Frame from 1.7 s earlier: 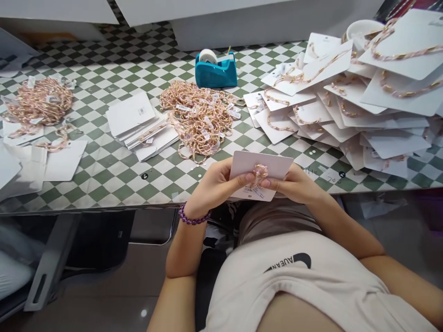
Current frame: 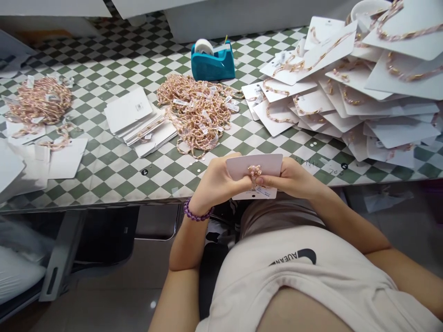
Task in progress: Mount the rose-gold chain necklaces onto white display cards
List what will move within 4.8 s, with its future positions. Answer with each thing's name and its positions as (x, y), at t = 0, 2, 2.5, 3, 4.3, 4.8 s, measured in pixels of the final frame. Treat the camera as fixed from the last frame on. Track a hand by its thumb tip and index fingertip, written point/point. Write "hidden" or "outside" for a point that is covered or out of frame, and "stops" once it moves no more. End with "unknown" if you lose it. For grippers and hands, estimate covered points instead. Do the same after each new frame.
white display card: (128, 109) (128, 109) (128, 109) hidden (227, 134) (224, 132)
left hand: (257, 177)/(242, 180) (185, 137)/(195, 133) (197, 137)/(204, 135) unknown

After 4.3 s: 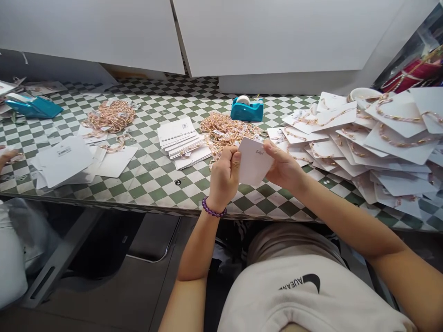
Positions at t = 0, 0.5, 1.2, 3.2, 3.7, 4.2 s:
white display card: (254, 162) (252, 161) (190, 146) (237, 199) hidden hidden
rose-gold chain necklace: hidden hidden (241, 160) (342, 37) (235, 170) (265, 158)
left hand: (239, 151)/(241, 157) (232, 153)/(233, 156) (176, 150)/(178, 146) (230, 167)/(228, 179) unknown
right hand: (263, 144)/(264, 152) (254, 170)/(258, 159) (245, 162)/(242, 157) outside (249, 174)/(237, 167) (275, 132)/(274, 134)

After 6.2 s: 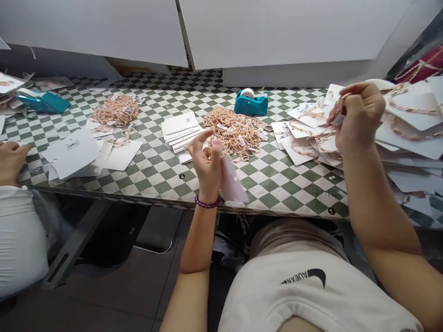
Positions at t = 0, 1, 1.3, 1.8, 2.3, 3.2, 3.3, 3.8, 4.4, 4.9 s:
white display card: (233, 182) (244, 157) (244, 156) (245, 158) (252, 163) (259, 165) stops
rose-gold chain necklace: (334, 118) (301, 132) (325, 125) (292, 111) (278, 185) (261, 144) (262, 144) (257, 145) (253, 171) (257, 170)
left hand: (219, 137)/(216, 135) (228, 145)/(226, 150) (228, 145)/(227, 150) (230, 145)/(228, 149) (242, 156)/(246, 144) (250, 171)/(258, 172) (250, 170)/(258, 170) (254, 159)/(258, 152) (255, 160)/(257, 156) (258, 160)/(256, 145)
right hand: (345, 98)/(347, 94) (337, 81)/(337, 89) (326, 80)/(324, 93) (303, 111)/(292, 83) (297, 138)/(263, 136) (256, 88)/(224, 72) (259, 83)/(225, 66) (251, 77)/(227, 64) (261, 104)/(257, 118) (262, 156)/(268, 151)

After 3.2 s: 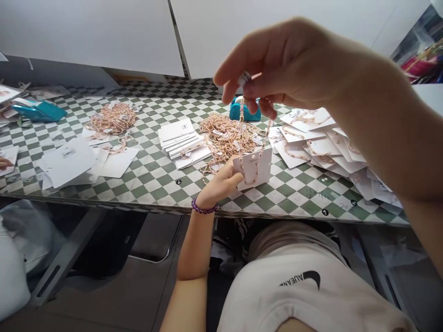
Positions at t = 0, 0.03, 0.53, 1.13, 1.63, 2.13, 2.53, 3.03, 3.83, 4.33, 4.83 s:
white display card: (253, 169) (253, 169) (251, 167) (252, 172) (252, 169) (257, 166) (260, 163) (261, 164) (267, 164) (263, 163) (254, 155)
rose-gold chain necklace: (253, 149) (253, 149) (250, 151) (247, 175) (251, 174) (254, 176) (255, 174) (255, 175) (260, 176) (259, 175) (256, 169)
left hand: (244, 175)/(252, 176) (244, 174)/(253, 174) (247, 163)/(252, 157) (248, 165)/(251, 160) (251, 164)/(249, 150) (241, 156)/(240, 139) (241, 155)/(238, 140) (240, 158)/(239, 143) (248, 159)/(241, 161) (254, 167)/(252, 158) (247, 160)/(241, 149)
right hand: (246, 99)/(215, 86) (248, 94)/(215, 81) (241, 88)/(218, 78) (252, 112)/(250, 124) (255, 161)/(261, 156) (260, 158)/(270, 153) (265, 156)/(276, 152) (267, 160)/(277, 157) (274, 165)/(282, 161) (268, 154)/(273, 139) (271, 146)/(277, 131)

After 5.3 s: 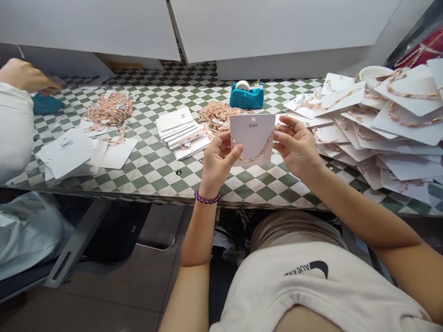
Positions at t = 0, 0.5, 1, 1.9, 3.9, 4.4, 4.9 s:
white display card: (252, 139) (252, 139) (253, 137) (252, 137) (326, 152) (288, 176) (265, 172)
rose-gold chain necklace: (255, 157) (254, 156) (254, 155) (253, 155) (287, 165) (281, 195) (264, 179)
left hand: (246, 146)/(239, 133) (244, 146)/(236, 132) (244, 145)/(237, 133) (244, 145)/(236, 131) (236, 148)/(235, 145) (274, 174)/(275, 174) (260, 163)/(256, 156)
right hand: (272, 135)/(279, 120) (275, 133)/(280, 120) (272, 133)/(274, 121) (274, 129)/(269, 135) (339, 177)/(326, 99) (303, 170)/(263, 173) (295, 157)/(285, 151)

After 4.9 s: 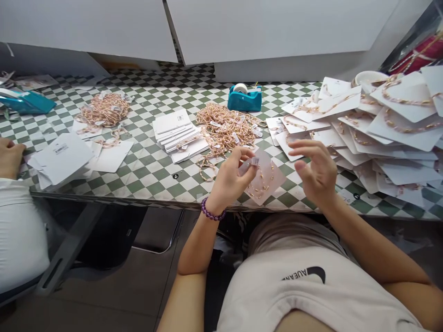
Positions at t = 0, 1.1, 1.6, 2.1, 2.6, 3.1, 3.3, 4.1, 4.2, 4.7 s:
white display card: (263, 177) (265, 190) stops
left hand: (258, 167)/(254, 159) (258, 186)/(259, 168) (259, 188)/(258, 180) (259, 184)/(258, 178) (252, 191)/(250, 194) (267, 180)/(264, 185) (272, 180)/(267, 185) (258, 188)/(257, 183) (259, 187)/(256, 182) (265, 185)/(257, 179)
right hand: (293, 162)/(283, 156) (264, 190)/(260, 185) (265, 189)/(265, 187) (265, 187)/(267, 186) (265, 187)/(266, 186) (265, 187)/(267, 184) (264, 186)/(269, 183) (270, 188)/(265, 185) (267, 190)/(266, 186) (266, 186)/(268, 186)

